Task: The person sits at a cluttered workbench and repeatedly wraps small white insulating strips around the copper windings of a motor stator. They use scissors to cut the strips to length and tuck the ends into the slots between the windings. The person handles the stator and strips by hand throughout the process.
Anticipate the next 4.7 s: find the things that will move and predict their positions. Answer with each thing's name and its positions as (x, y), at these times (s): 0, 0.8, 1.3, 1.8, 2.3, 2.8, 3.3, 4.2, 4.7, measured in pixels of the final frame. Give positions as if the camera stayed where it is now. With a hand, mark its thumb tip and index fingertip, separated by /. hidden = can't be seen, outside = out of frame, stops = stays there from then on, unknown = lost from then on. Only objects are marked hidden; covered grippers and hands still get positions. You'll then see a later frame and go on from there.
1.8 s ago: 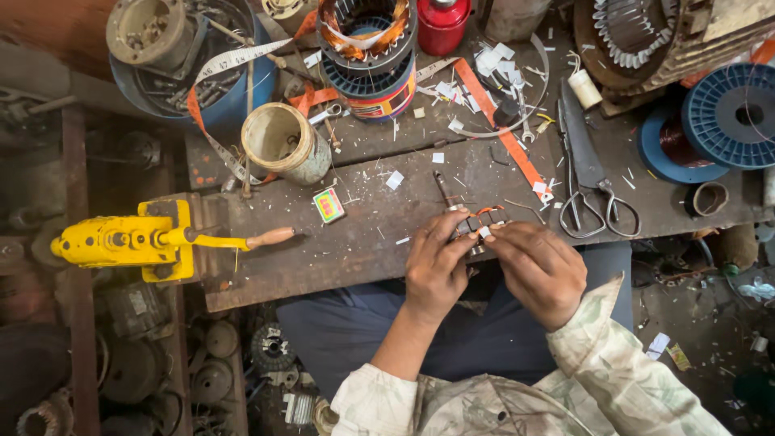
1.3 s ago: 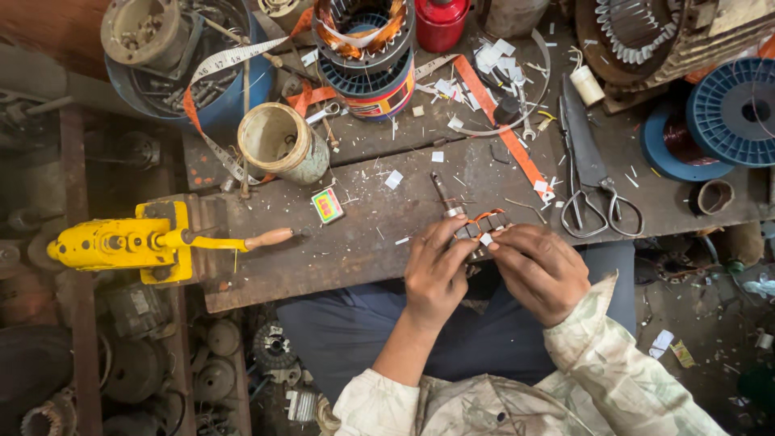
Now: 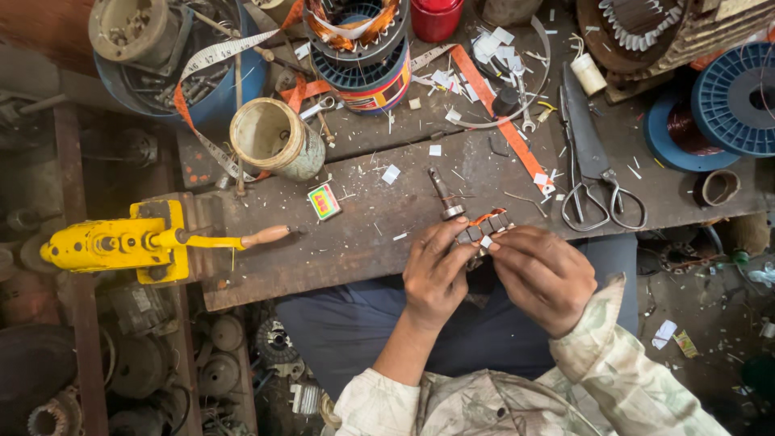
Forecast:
copper-wound stator with steel shaft: (477, 231) (479, 229) (465, 235) (460, 231) (464, 230) (472, 249) (477, 250) (483, 244) (470, 236)
small white insulating piece: (486, 242) (480, 242) (466, 234) (467, 237) (468, 238) (484, 254) (495, 261) (500, 255) hidden
left hand: (463, 248)/(470, 242) (473, 246)/(474, 238) (466, 244)/(447, 235) (467, 244)/(453, 240) (470, 244)/(454, 243) (478, 266)/(459, 256) (487, 271)/(471, 272) (493, 266)/(476, 268) (477, 244)/(457, 215)
right hand: (495, 255)/(497, 243) (500, 261)/(490, 238) (484, 249)/(484, 215) (476, 243)/(485, 225) (483, 241)/(492, 233) (479, 261)/(503, 252) (493, 263)/(510, 264) (494, 273)/(519, 259) (504, 246)/(490, 236)

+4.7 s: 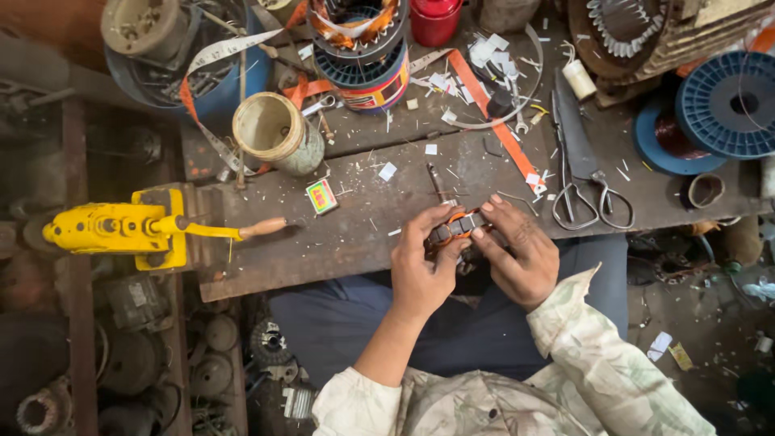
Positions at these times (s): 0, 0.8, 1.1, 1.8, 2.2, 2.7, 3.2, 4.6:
copper-wound stator with steel shaft: (457, 229) (437, 237) (436, 245) (450, 229) (453, 223) (445, 224) (444, 226) (439, 217)
left hand: (463, 237)/(444, 209) (414, 257)/(396, 233) (408, 265)/(396, 245) (433, 257)/(420, 230) (451, 246)/(449, 208) (456, 243)/(455, 201) (454, 238)/(456, 200) (434, 229)/(435, 221)
right hand: (490, 240)/(475, 228) (463, 256)/(480, 213) (466, 259)/(476, 227) (476, 249)/(493, 213) (477, 239)/(492, 220) (465, 234)/(472, 222) (468, 227)/(473, 218) (458, 234)/(453, 222)

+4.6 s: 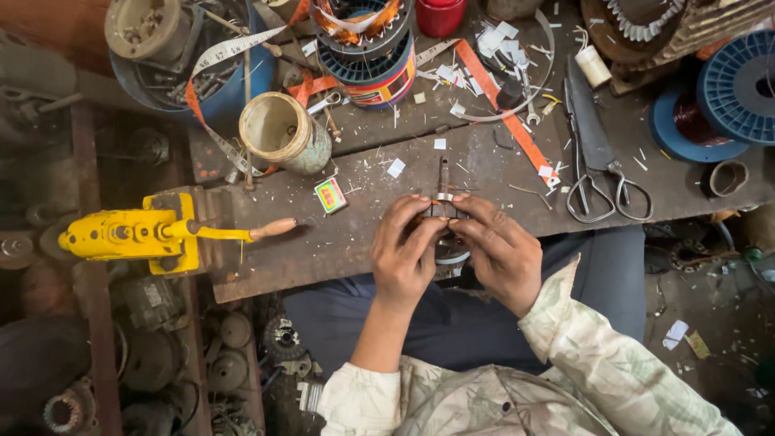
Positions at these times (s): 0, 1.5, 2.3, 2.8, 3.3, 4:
large steel scissors: (595, 151) (595, 151) (595, 151) (595, 152) (660, 211) (519, 218)
long white insulating strip: (540, 90) (540, 90) (528, 188) (434, 143) (490, 93) (528, 118)
left hand: (438, 226)/(438, 218) (442, 209)/(429, 198) (456, 287)/(445, 272) (382, 181)/(371, 174) (444, 145)/(441, 133) (482, 141)/(478, 127)
right hand: (462, 231)/(457, 219) (478, 203)/(467, 181) (524, 267)/(500, 257) (596, 210)/(618, 179) (674, 259)/(632, 246) (506, 281)/(498, 227)

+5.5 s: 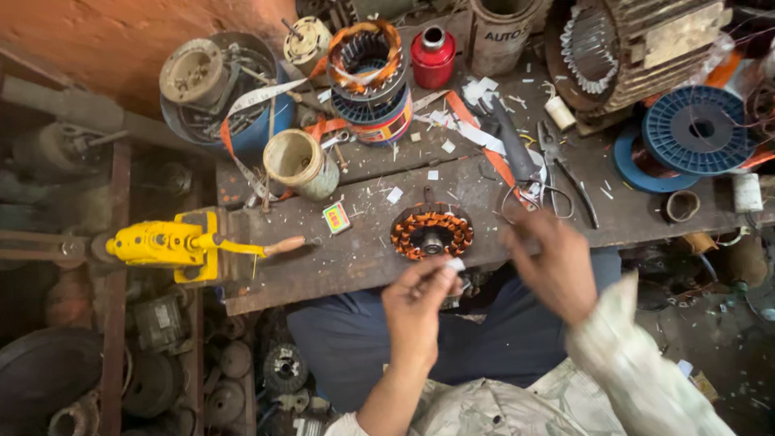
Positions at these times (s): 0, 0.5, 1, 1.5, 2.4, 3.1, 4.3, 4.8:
copper-wound stator with steel shaft: (431, 233) (431, 233) (431, 233) (431, 233) (431, 233) (431, 233) (445, 243) (445, 245)
small white insulating piece: (455, 264) (480, 334) (466, 328) (469, 329) (473, 324) (474, 335) (456, 242) (456, 250)
left hand: (448, 275)/(447, 261) (475, 335)/(476, 326) (462, 328)/(459, 323) (466, 329)/(464, 325) (480, 341)/(470, 320) (466, 330)/(462, 332) (439, 249)/(435, 230) (441, 261)/(443, 251)
right hand: (508, 236)/(512, 218) (494, 346)/(494, 336) (480, 335)/(477, 324) (481, 336)/(481, 324) (494, 346)/(484, 330) (482, 346)/(487, 330) (461, 255)/(463, 246) (465, 258)/(465, 249)

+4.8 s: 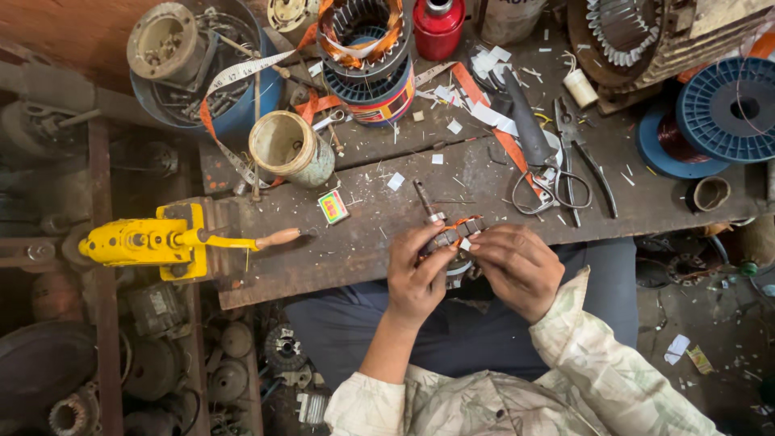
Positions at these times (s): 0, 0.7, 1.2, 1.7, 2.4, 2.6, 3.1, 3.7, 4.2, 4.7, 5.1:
copper-wound stator with steel shaft: (452, 235) (455, 233) (454, 231) (440, 239) (448, 238) (449, 240) (452, 248) (452, 252) (452, 260) (456, 252) (453, 242)
small white insulating piece: (465, 245) (462, 240) (458, 240) (447, 240) (455, 243) (457, 247) (462, 251) (464, 256) hidden hidden hidden
left hand: (448, 254)/(451, 247) (448, 256)/(451, 241) (449, 247)/(453, 237) (447, 247)/(433, 245) (454, 250)/(438, 254) (460, 251)/(441, 257) (456, 265)/(436, 258) (459, 265)/(437, 272) (465, 276)/(448, 244) (460, 266)/(461, 241) (456, 252)/(461, 228)
right hand: (476, 253)/(477, 245) (473, 257)/(471, 241) (477, 256)/(469, 236) (459, 254)/(459, 227) (465, 250)/(469, 239) (467, 250)/(473, 242) (463, 258)/(476, 251) (463, 257)/(482, 259) (466, 277)/(487, 262) (460, 262)/(484, 255) (462, 251)/(477, 235)

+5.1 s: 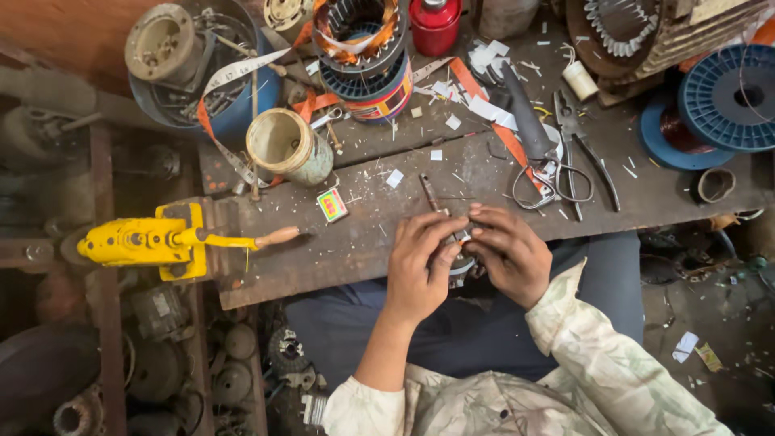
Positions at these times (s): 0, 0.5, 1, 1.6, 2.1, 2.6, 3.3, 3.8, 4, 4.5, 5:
copper-wound stator with steel shaft: (454, 236) (456, 233) (461, 236) (455, 238) (456, 221) (456, 221) (457, 218) (457, 212) (447, 211) stops
left hand: (457, 245)/(462, 222) (462, 243)/(460, 215) (460, 253)/(450, 222) (454, 249)/(446, 229) (459, 233)/(450, 209) (467, 236)/(452, 199) (469, 232)/(465, 195) (473, 229)/(470, 191) (462, 228)/(459, 189) (450, 209)/(422, 195) (450, 209)/(435, 204)
right hand: (464, 245)/(479, 229) (479, 243)/(473, 235) (469, 256)/(475, 218) (474, 253)/(469, 223) (483, 243)/(478, 226) (479, 235)/(479, 221) (478, 228)/(480, 216) (481, 221)/(484, 208) (472, 219)/(471, 205) (466, 206)/(464, 195) (463, 205)/(463, 193)

